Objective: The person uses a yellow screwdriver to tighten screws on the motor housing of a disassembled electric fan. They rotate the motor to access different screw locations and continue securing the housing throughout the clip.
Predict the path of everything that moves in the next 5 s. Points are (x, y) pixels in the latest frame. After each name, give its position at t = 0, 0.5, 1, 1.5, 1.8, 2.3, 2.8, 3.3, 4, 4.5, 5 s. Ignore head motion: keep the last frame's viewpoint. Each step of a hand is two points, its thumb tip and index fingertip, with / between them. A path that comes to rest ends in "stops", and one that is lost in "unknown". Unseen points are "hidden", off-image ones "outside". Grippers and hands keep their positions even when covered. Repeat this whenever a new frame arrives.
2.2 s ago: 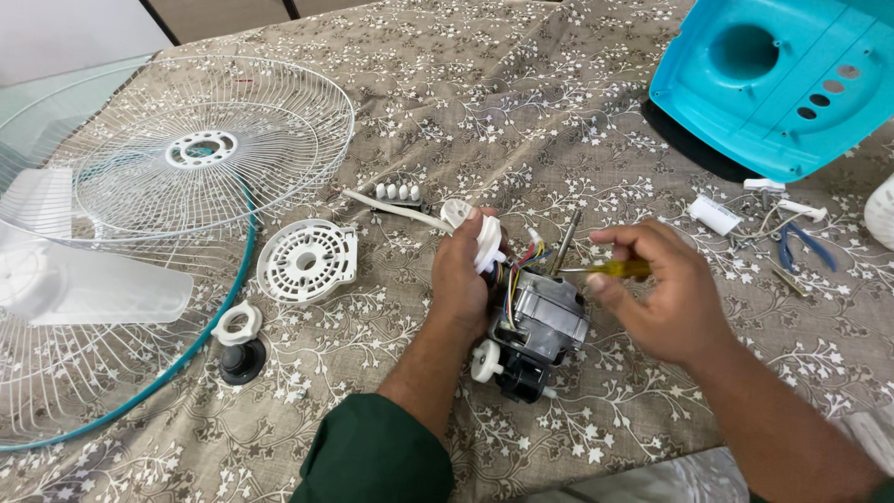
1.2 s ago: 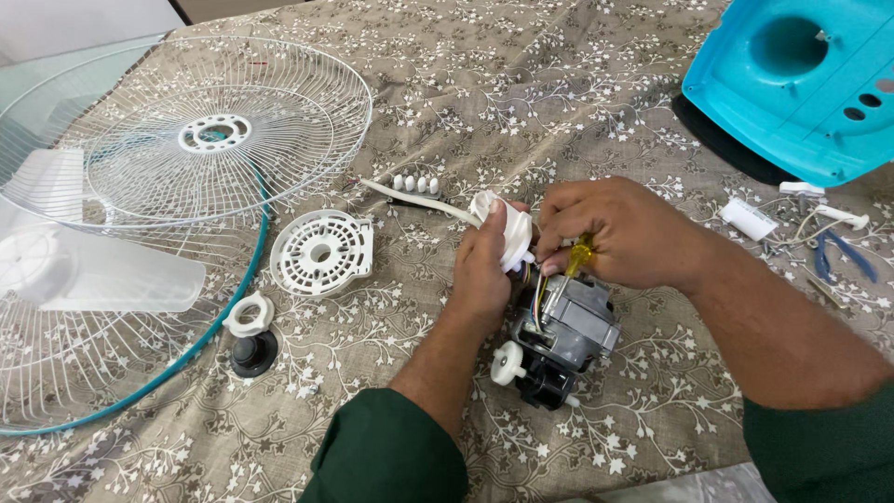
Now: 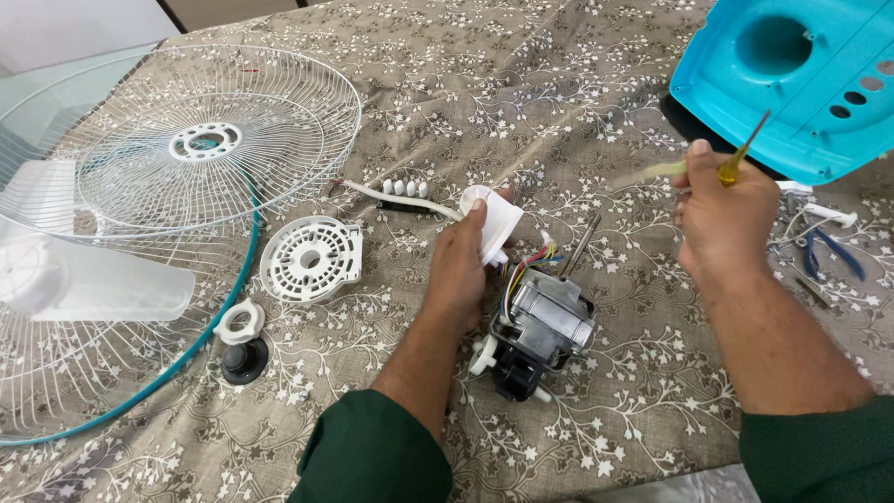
yellow screwdriver: (732, 165) (668, 197) (655, 199) (645, 233) (666, 233) (595, 232) (605, 250) (611, 253) (657, 238) (641, 235) (618, 232)
metal fan motor: (542, 321) (541, 310) (540, 307) (540, 310) (539, 310) (537, 314) (536, 309) (546, 322) (593, 360) (567, 335) (544, 306)
white plastic neck bracket with cable: (492, 221) (488, 218) (488, 215) (488, 216) (486, 216) (493, 215) (509, 207) (513, 213) (605, 269) (538, 219) (512, 207)
strip of yellowish tape: (657, 170) (641, 233) (641, 233) (638, 213) (658, 221) (695, 237) stops
left hand: (479, 206)/(509, 204) (473, 202)/(498, 220) (474, 206)/(492, 216) (471, 203)/(492, 214) (463, 202)/(486, 214) (465, 199)/(488, 202) (481, 210)/(493, 218) (537, 261)/(534, 246) (618, 316)/(606, 273) (579, 268)/(547, 227) (494, 216)/(520, 230)
right hand: (697, 141)/(687, 156) (646, 201)/(658, 208) (640, 202)/(652, 195) (628, 242)/(654, 212) (668, 247)/(681, 211) (553, 249)/(564, 235) (561, 238)/(586, 258) (566, 240)/(586, 262) (636, 217)/(596, 208) (600, 223)/(608, 242) (579, 229)/(587, 226)

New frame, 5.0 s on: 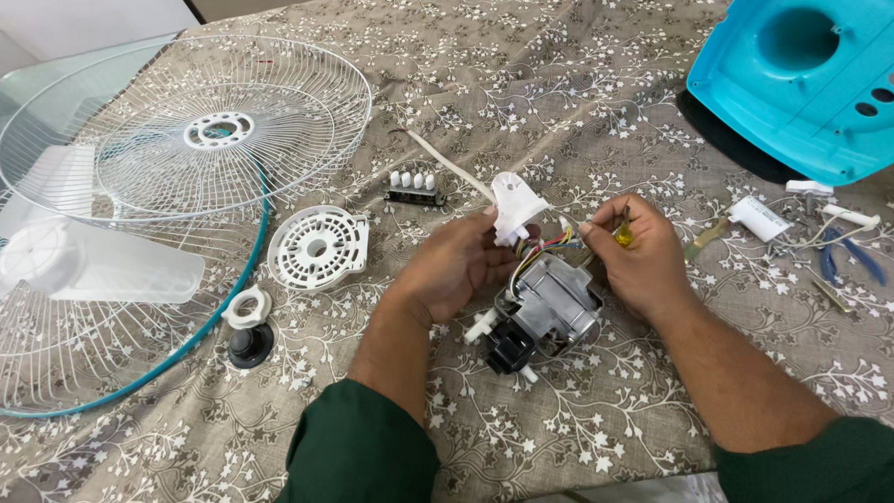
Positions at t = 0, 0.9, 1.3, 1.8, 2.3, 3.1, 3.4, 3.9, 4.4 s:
yellow screwdriver: (623, 233) (607, 240) (609, 241) (614, 243) (622, 235) (608, 259) (629, 231) (605, 239) (607, 236)
metal fan motor: (545, 307) (536, 291) (540, 295) (521, 260) (517, 257) (531, 256) (558, 246) (557, 256) (561, 257)
white plastic neck bracket with cable: (515, 207) (517, 218) (522, 220) (534, 195) (531, 192) (457, 214) (455, 229) (455, 229) (470, 228)
left hand: (495, 215)/(522, 230) (492, 236)/(470, 218) (529, 382)/(496, 269) (487, 303)/(476, 240) (491, 299)/(468, 246) (529, 332)/(491, 276) (532, 339)/(496, 232) (547, 334)/(505, 255) (480, 233)/(467, 193)
right hand: (582, 230)/(591, 227) (584, 236)/(589, 230) (589, 237)/(592, 229) (586, 233)/(592, 230) (592, 217)/(604, 221) (565, 249)/(571, 220) (591, 214)/(588, 206) (560, 278)/(571, 202) (565, 281)/(560, 212)

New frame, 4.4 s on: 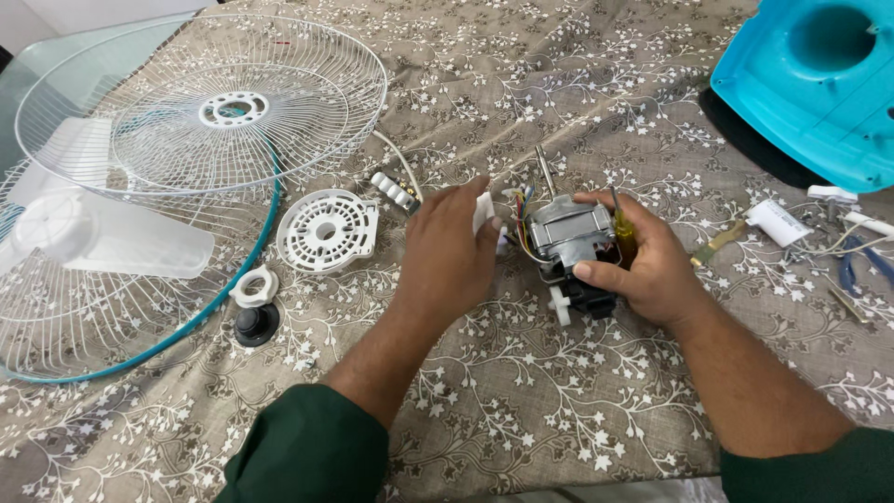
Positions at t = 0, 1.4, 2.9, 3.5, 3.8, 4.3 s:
left hand: (493, 220)/(482, 178) (511, 195)/(510, 177) (527, 201)/(500, 179) (515, 245)/(521, 204) (516, 243)/(522, 201) (509, 230)/(518, 208)
right hand: (577, 273)/(576, 203) (583, 260)/(583, 200) (579, 266)/(575, 203) (582, 250)/(579, 204) stops

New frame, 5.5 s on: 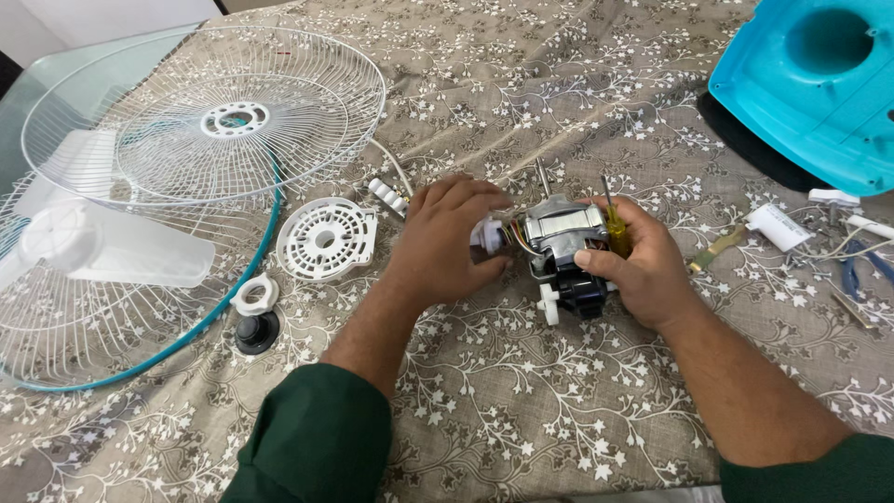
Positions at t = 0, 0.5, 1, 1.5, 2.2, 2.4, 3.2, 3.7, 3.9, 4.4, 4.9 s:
yellow screwdriver: (615, 226) (615, 228) (617, 227) (616, 230) (618, 235) (620, 230) (607, 301) (591, 291) (588, 289) (545, 318) (537, 314)
metal fan motor: (567, 249) (565, 248) (565, 247) (565, 248) (566, 254) (570, 250) (565, 257) (566, 234) stops
white plastic neck bracket with cable: (486, 235) (479, 216) (484, 225) (484, 219) (474, 219) (487, 222) (468, 228) stops
left hand: (504, 262)/(505, 193) (500, 251)/(497, 223) (500, 245)/(492, 196) (490, 249)/(493, 256) (489, 255)/(486, 216) (506, 252)/(491, 192) (551, 321)/(548, 307) (540, 306)/(552, 283) (537, 298)/(552, 280) (532, 285)/(540, 273) (518, 232)/(529, 262)
right hand: (579, 256)/(580, 210) (580, 257)/(577, 211) (578, 258)/(580, 212) (579, 259)/(580, 213) (581, 264)/(577, 211) (582, 260)/(584, 210) (599, 321)/(605, 303) (585, 310)/(590, 295) (580, 310)/(587, 297) (549, 320)/(527, 325) (538, 333)/(516, 323)

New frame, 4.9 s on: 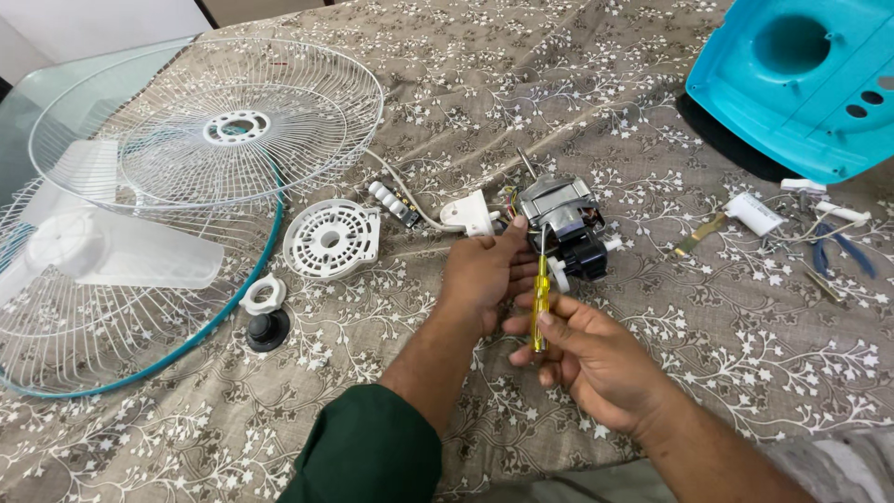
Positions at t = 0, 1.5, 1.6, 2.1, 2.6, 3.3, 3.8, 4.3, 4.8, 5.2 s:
yellow screwdriver: (541, 293) (574, 265) (581, 265) (597, 252) (594, 262) (599, 265) (642, 232) stops
left hand: (520, 219)/(530, 248) (537, 229)/(522, 187) (539, 230)/(520, 188) (541, 233)/(516, 192) (545, 234)/(515, 193) (543, 231)/(516, 193) (564, 259)/(521, 183) (562, 253)/(517, 187) (565, 245)/(520, 185) (564, 244)/(521, 187)
right hand: (543, 311)/(521, 304) (593, 278)/(595, 286) (604, 269)/(608, 286) (605, 254)/(626, 277) (584, 271)/(613, 286) (594, 281)/(618, 277) (661, 236)/(641, 228) (661, 224)/(643, 233) (662, 229)/(651, 241) (660, 231)/(649, 244)

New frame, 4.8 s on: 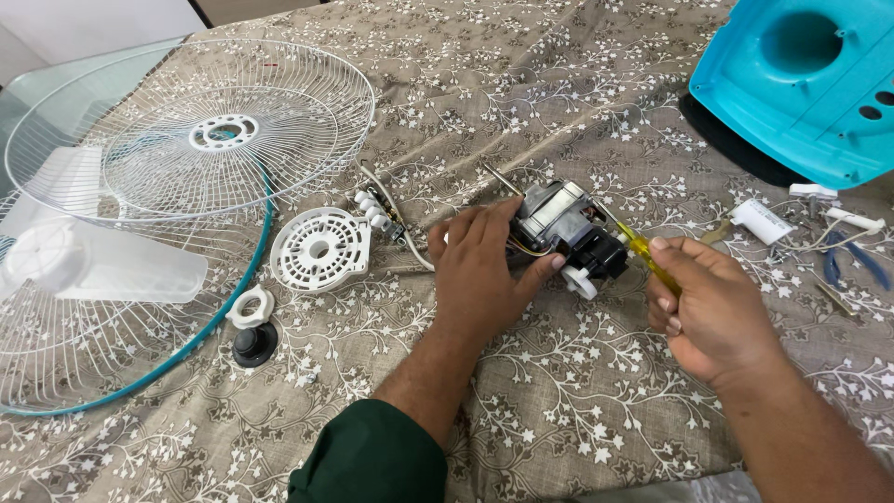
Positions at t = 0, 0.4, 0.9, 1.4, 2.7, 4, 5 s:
yellow screwdriver: (638, 246) (639, 249) (641, 241) (644, 238) (637, 228) (620, 303) (643, 210)
white plastic neck bracket with cable: hidden hidden hidden (459, 242) (459, 242) (459, 242) (481, 247)
left hand: (560, 262)/(513, 198) (559, 261)/(514, 200) (563, 258)/(508, 185) (617, 252)/(559, 172) (615, 257)/(558, 171) (593, 273)/(574, 274) (518, 290)/(464, 204)
right hand: (661, 245)/(650, 256) (659, 247)/(647, 260) (660, 241)/(655, 255) (663, 230)/(657, 247) (655, 225)/(665, 248) (650, 307)/(630, 308) (556, 278)/(631, 231)

